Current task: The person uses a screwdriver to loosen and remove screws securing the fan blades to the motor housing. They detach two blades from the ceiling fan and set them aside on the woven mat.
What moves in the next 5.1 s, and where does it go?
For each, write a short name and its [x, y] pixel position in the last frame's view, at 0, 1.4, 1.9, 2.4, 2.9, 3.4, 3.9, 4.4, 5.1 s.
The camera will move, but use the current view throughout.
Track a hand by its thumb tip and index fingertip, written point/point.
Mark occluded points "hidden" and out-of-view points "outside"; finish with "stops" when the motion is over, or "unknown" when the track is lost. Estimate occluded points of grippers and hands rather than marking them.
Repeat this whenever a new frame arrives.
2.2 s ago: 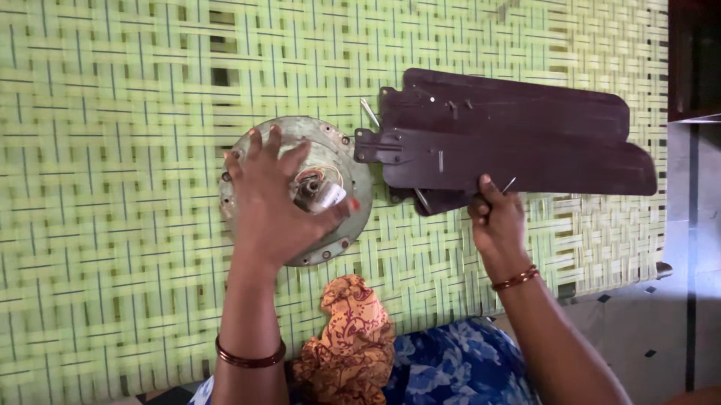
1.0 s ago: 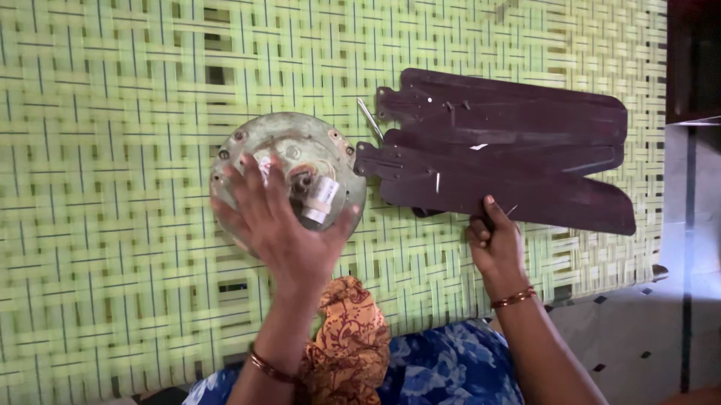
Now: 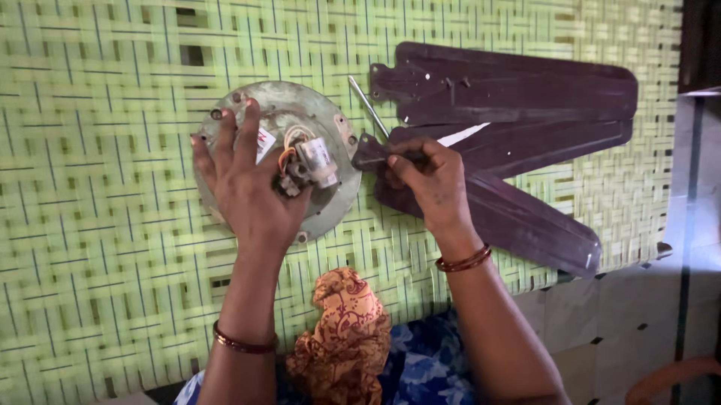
round grey-green fan motor housing: [277, 164] [268, 151] [276, 156] [273, 160] stops
small black-handled screwdriver: [397, 158] [377, 156] stops
left hand: [307, 175]/[288, 155] [329, 165]/[297, 129] [323, 153]/[320, 131] [322, 154]/[315, 132] stops
right hand: [392, 160]/[391, 151] [372, 161]/[375, 149] [377, 158]/[382, 150] [378, 159]/[380, 153] [386, 158]/[374, 152] [372, 154]/[372, 148] [387, 158]/[368, 156] [374, 157]/[383, 152] [376, 154]/[374, 156]

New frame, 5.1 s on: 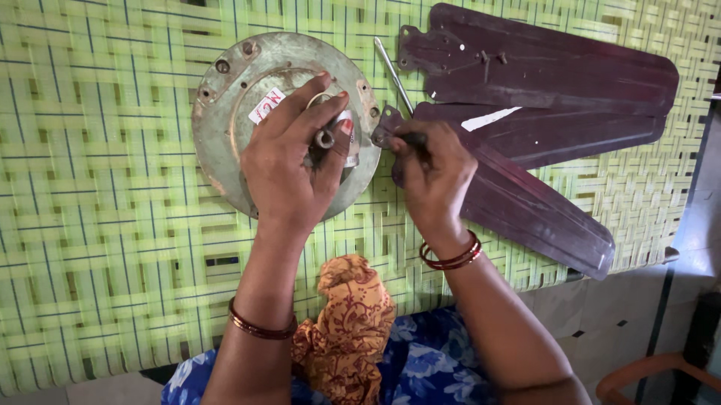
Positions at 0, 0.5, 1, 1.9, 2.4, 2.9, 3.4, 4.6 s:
small black-handled screwdriver: [406, 137] [404, 135] [411, 133] [401, 133] [406, 133] [376, 118] [376, 115] [421, 132]
right hand: [405, 132]/[402, 133] [411, 135]/[396, 128] [407, 132]/[405, 129] [417, 141]/[387, 125] [410, 132]/[397, 133] [390, 129]/[402, 138] [371, 115]/[381, 109] [410, 129]/[417, 127]

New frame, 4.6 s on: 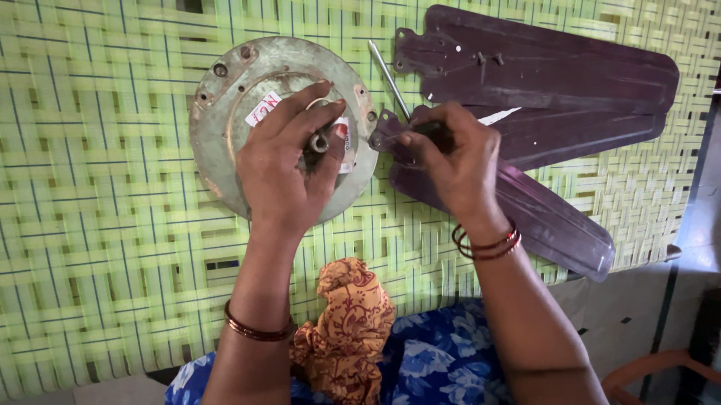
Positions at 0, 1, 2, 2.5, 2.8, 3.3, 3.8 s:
round grey-green fan motor housing: [284, 132] [294, 131] [328, 130] [329, 134] [328, 134] [328, 135] [320, 133]
dark brown fan blade: [509, 200] [507, 200] [526, 199] [526, 203] [527, 205] [523, 201] [517, 197]
small black-handled screwdriver: [419, 132] [420, 144] [443, 146] [437, 147] [437, 148] [441, 151] [427, 146]
left hand: [338, 134]/[339, 109] [250, 113]/[224, 99] [283, 134]/[255, 88] [281, 131]/[256, 92] [280, 131]/[255, 92] [279, 131]/[254, 94] [270, 127]/[247, 93]
right hand: [408, 130]/[416, 127] [410, 149]/[410, 163] [442, 151]/[446, 158] [453, 161]/[445, 144] [458, 162]/[460, 154] [435, 152]/[447, 161] [457, 158]/[449, 141]

